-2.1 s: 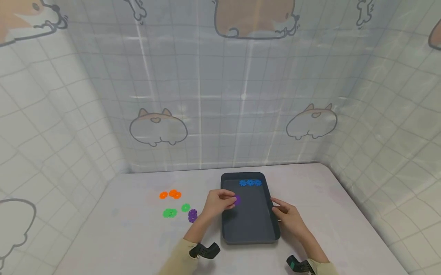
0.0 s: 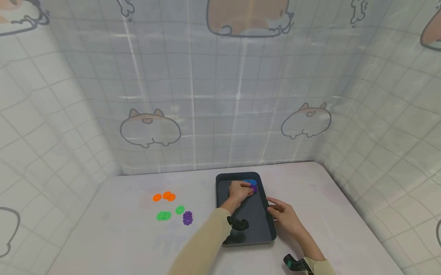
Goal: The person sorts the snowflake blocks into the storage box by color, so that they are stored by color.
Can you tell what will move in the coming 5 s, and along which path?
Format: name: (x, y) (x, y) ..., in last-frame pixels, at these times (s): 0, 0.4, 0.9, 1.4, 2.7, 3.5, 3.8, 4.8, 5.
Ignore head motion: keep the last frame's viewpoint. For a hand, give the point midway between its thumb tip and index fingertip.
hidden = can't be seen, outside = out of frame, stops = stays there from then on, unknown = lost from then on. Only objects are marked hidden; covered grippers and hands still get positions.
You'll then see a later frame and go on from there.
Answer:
purple snowflake block: (187, 221) (187, 221) (187, 221) (187, 221) (187, 221) (187, 221) (188, 221) (196, 216) (206, 210)
left hand: (247, 189) (248, 190) (248, 191) (248, 191) (187, 211) (180, 223) (180, 223) (186, 217) (197, 211)

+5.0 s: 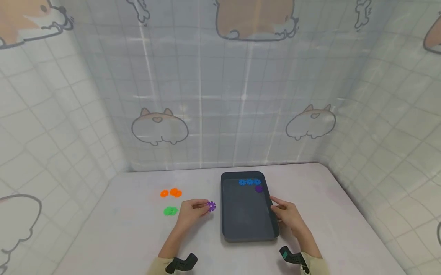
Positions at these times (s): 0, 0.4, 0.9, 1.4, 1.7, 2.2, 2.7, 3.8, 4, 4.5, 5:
purple snowflake block: (211, 206) (232, 198) (246, 187) (252, 185) stops
left hand: (202, 207) (225, 197) (239, 186) (244, 184) stops

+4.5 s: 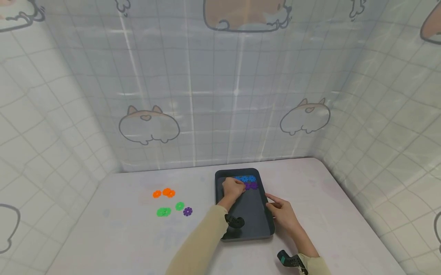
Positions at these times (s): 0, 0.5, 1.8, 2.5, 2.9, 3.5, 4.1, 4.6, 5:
purple snowflake block: (187, 212) (187, 212) (187, 212) (187, 210) (194, 203) (206, 195) (221, 189) (233, 181) (237, 182)
left hand: (239, 187) (240, 185) (181, 207) (181, 211) (186, 204) (198, 195) (214, 188) (226, 180) (230, 180)

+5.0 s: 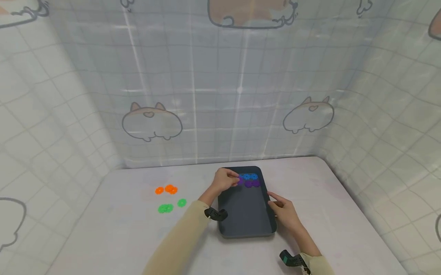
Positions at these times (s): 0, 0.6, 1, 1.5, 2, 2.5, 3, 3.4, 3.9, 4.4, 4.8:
left hand: (233, 179) (234, 183) (234, 184) (234, 185) (235, 185) (235, 186) (234, 186) (234, 186) (234, 181) (211, 176) (187, 182)

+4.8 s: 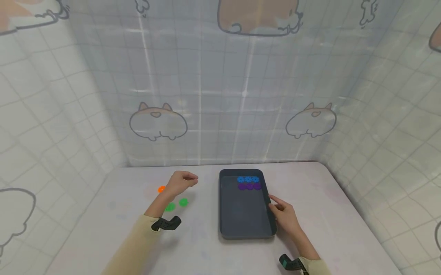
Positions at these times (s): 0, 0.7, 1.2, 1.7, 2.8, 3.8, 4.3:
green snowflake block: (183, 202) (183, 202) (184, 202) (198, 201) (240, 186) (258, 190) (259, 192)
left hand: (190, 181) (178, 201) (178, 203) (192, 199) (233, 185) (252, 189) (253, 192)

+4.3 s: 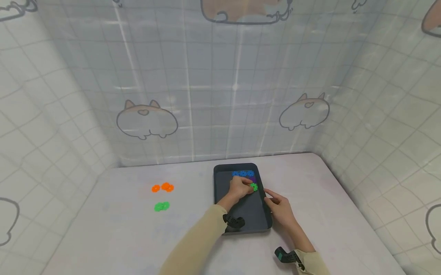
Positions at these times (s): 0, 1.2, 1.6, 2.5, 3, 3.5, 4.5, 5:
left hand: (248, 188) (249, 189) (249, 189) (245, 185) (201, 177) (160, 191) (149, 208) (153, 211)

